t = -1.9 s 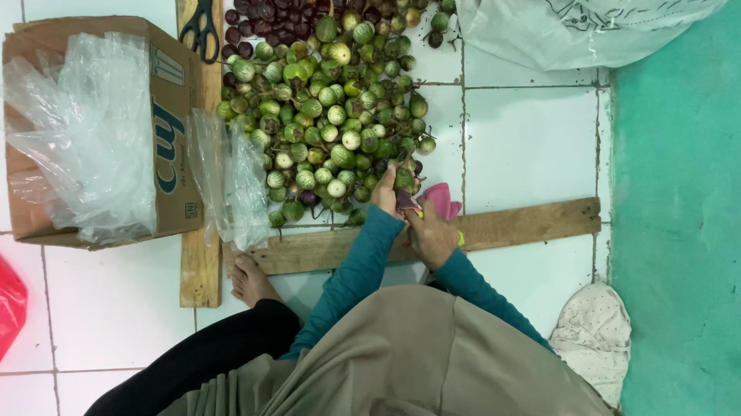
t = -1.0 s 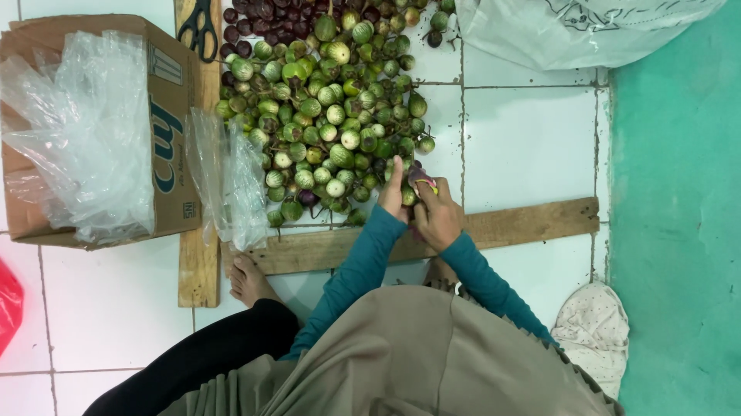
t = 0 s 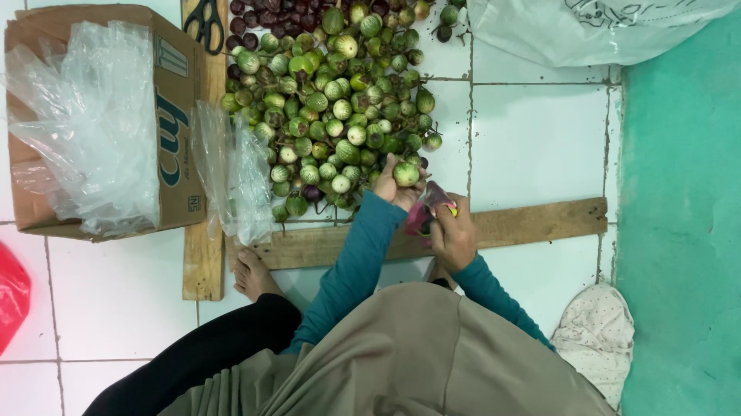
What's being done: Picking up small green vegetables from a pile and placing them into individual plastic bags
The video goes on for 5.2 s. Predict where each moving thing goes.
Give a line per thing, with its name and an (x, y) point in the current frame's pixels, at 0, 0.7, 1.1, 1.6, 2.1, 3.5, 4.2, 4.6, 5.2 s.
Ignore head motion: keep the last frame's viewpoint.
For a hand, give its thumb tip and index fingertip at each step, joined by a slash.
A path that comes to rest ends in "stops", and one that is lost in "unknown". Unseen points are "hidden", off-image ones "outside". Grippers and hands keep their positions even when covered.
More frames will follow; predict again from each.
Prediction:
pink patterned cloth: (426, 207) (440, 198) (420, 178) (377, 164) (351, 148) (376, 122) (385, 132) (366, 148) (394, 164)
small round green eggplant: (405, 174) (427, 184) (416, 178) (348, 140) hidden hidden (342, 116) (347, 136) (372, 171)
small clear plastic bag: (249, 179) (249, 179) (249, 179) (249, 179) (241, 159) (306, 134) (313, 143) (321, 165) (365, 167)
left hand: (395, 154)/(405, 164) (412, 157)/(421, 157) (388, 141)/(411, 160) (329, 141)/(347, 161) (222, 123)/(190, 124) (303, 135)/(292, 127) (313, 140)/(307, 126) (324, 153)/(323, 123) (356, 138)/(362, 129)
right hand: (436, 216)/(430, 208) (447, 189)/(438, 172) (429, 171)/(411, 160) (362, 151)/(372, 130) (331, 139)/(334, 125) (364, 96)/(373, 91) (375, 109)/(374, 101) (363, 126)/(356, 120) (383, 149)/(378, 134)

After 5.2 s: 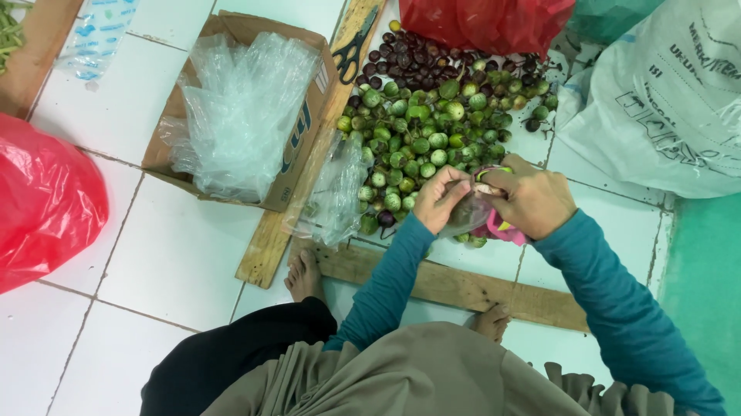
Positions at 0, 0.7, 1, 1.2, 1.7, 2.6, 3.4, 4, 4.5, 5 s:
pink patterned cloth: (496, 213) (520, 200) (526, 216) (523, 240) (516, 247) (473, 218) (483, 226) (476, 230) (468, 211) (506, 189)
small round green eggplant: (461, 214) (360, 185) (321, 174) stops
small clear plastic bag: (465, 208) (361, 145) (352, 161) stops
small round green-white eggplant: hidden hidden hidden hidden (437, 174) (453, 187) (466, 183) (450, 183) (451, 187) (466, 193)
left hand: (465, 183)/(470, 177) (340, 139)/(340, 135) (365, 152)/(357, 143) (394, 158)/(393, 147) (448, 188)/(443, 173) (454, 190)/(450, 174) (472, 192)/(459, 171) (445, 177)/(443, 165) (445, 178)/(448, 162) (459, 188)/(466, 177)
right hand: (490, 198)/(489, 185) (506, 172)/(523, 157) (522, 195)/(530, 186) (522, 221)/(513, 210) (509, 240)/(505, 222) (469, 231)/(456, 205) (485, 196)/(479, 171) (479, 214)/(473, 193) (473, 217)/(467, 199) (510, 177)/(510, 172)

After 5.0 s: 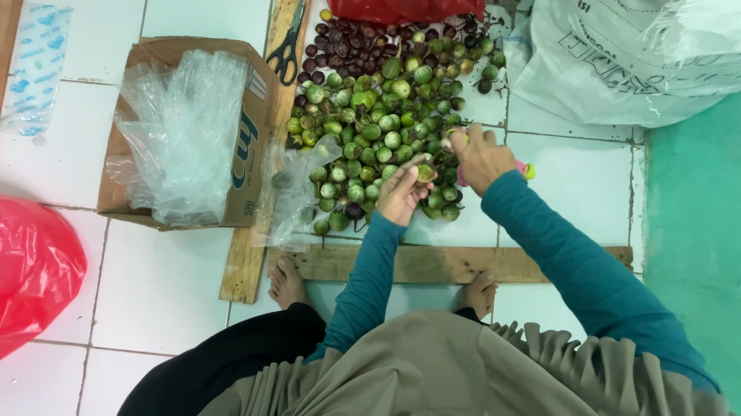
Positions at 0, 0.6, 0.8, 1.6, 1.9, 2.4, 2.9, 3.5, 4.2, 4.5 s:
pink patterned cloth: (463, 162) (447, 182) (435, 169) (447, 214) (449, 205) (445, 212) (450, 217) (447, 202) (449, 202) (430, 193)
small round green-white eggplant: (425, 173) (434, 175) (415, 165) (426, 176) (424, 167) (426, 180) (423, 176) (429, 180) (437, 183) (423, 186)
left hand: (416, 170)/(422, 157) (425, 171)/(435, 172) (406, 163)/(414, 163) (425, 178)/(421, 163) (423, 176)/(414, 155) (420, 179)/(420, 169) (414, 171)/(418, 161) (420, 169)/(427, 177) (425, 174)/(432, 174) (412, 175)/(423, 170)
right hand: (464, 148)/(463, 144) (452, 164)/(442, 133) (439, 187)/(432, 155) (444, 195)/(435, 165) (454, 177)/(446, 151) (441, 184)/(438, 175) (443, 189)/(435, 167) (447, 184)/(444, 152) (454, 191)/(448, 159) (441, 206)/(430, 183)

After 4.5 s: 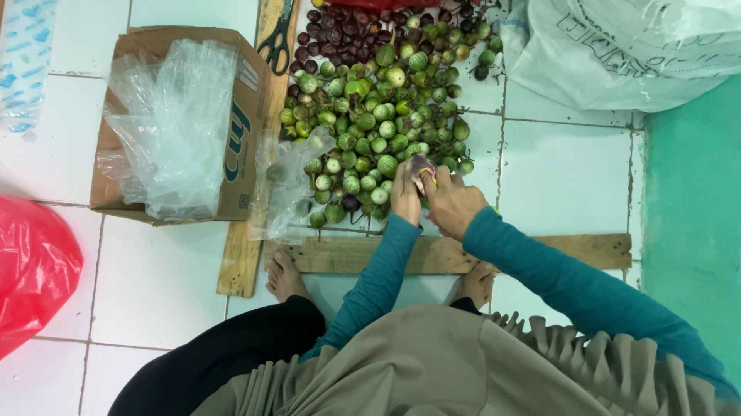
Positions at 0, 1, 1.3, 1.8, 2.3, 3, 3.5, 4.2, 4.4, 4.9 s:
pink patterned cloth: (426, 183) (447, 167) (421, 197) (450, 200) (454, 199) (456, 188) (442, 209) (440, 204) (442, 187) (440, 183)
small round green-white eggplant: (419, 176) (422, 166) (413, 176) (430, 168) (440, 173) (419, 173) (427, 178) (424, 175) stops
left hand: (408, 165)/(419, 160) (410, 160)/(429, 174) (406, 165)/(415, 160) (424, 167)/(427, 159) (442, 179)/(440, 155) (425, 172)/(405, 148) (437, 184)/(413, 148) (432, 183)/(414, 161) (427, 179)/(411, 164) (433, 181)/(413, 165)
right hand: (438, 196)/(426, 172) (453, 176)/(446, 144) (428, 193)/(418, 171) (456, 166)/(446, 133) (459, 168)/(450, 134) (459, 157)/(457, 148) (443, 181)/(431, 161) (444, 178)/(435, 169) (446, 188)/(431, 164) (441, 177)/(428, 153)

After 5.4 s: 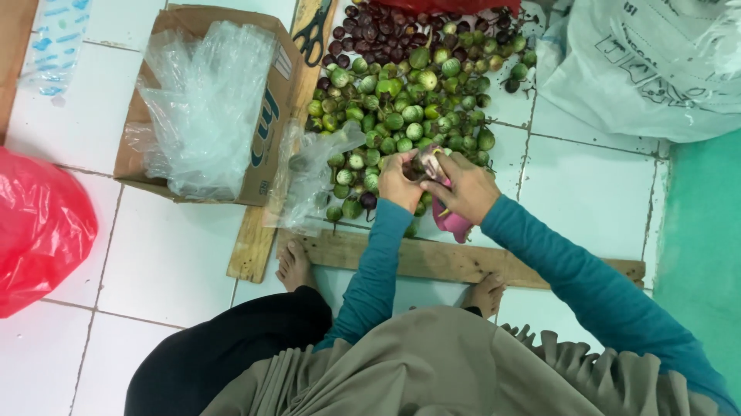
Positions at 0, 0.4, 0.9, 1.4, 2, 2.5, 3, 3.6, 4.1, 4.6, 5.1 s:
pink patterned cloth: (446, 202) (424, 187) (409, 179) (372, 175) (365, 184) (357, 160) (496, 165) (496, 213) (442, 199) (439, 193) (447, 199)
small clear plastic bag: (326, 148) (326, 148) (322, 146) (314, 149) (310, 153) (315, 147) (345, 129) (336, 127) stops
small round green-white eggplant: (417, 169) (407, 155) (390, 144) (343, 136) (327, 143) (314, 157) (315, 153) stops
small round pale green eggplant: hidden hidden hidden hidden hidden (395, 195) (395, 195) (400, 196) (414, 165) (408, 159) (427, 170)
left hand: (428, 170)/(412, 152) (406, 162)/(400, 140) (355, 129)/(347, 114) (330, 140)/(328, 142) (313, 139)/(313, 143) (284, 131)/(287, 136) (318, 119)/(319, 116) (394, 198)/(399, 187) (423, 172)/(412, 153) (414, 166)/(401, 148) (436, 177)/(424, 154)
right hand: (424, 186)/(436, 158) (397, 165)/(414, 140) (398, 150)/(398, 133) (348, 146)/(348, 130) (338, 161)/(340, 136) (347, 147)/(336, 122) (486, 150)/(487, 121) (480, 199)/(482, 180) (438, 189)/(434, 169) (438, 186)/(432, 155) (444, 173)/(433, 145)

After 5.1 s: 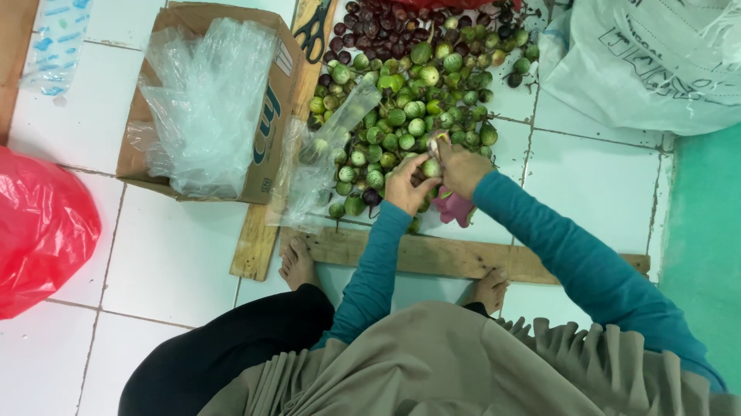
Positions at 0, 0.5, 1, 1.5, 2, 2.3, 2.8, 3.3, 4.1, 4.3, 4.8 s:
pink patterned cloth: (450, 196) (451, 204) (437, 197) (449, 200) (452, 192) (450, 173) (459, 183) (454, 175) (447, 177) (443, 182) (430, 182)
small round pale green eggplant: (431, 168) (428, 170) (417, 171) (421, 157) (428, 163) (418, 153) (425, 162) (430, 164) (412, 163) (400, 152) (397, 156)
left hand: (440, 175)/(428, 152) (433, 174)/(422, 153) (424, 168)/(419, 154) (424, 162)/(419, 143) (433, 169)/(417, 141) (414, 158)/(410, 138) (424, 164)/(420, 144) (427, 166)/(421, 147) (403, 157)/(406, 148) (392, 150)/(415, 147) (383, 155)/(412, 157)
right hand: (447, 171)/(437, 143) (444, 180)/(438, 151) (438, 189)/(428, 162) (443, 184)/(439, 155) (449, 168)/(436, 145) (453, 165)/(446, 134) (459, 160)/(452, 129) (444, 152)/(452, 145) (432, 193)/(422, 174) (431, 199)/(421, 178) (423, 202)/(411, 186)

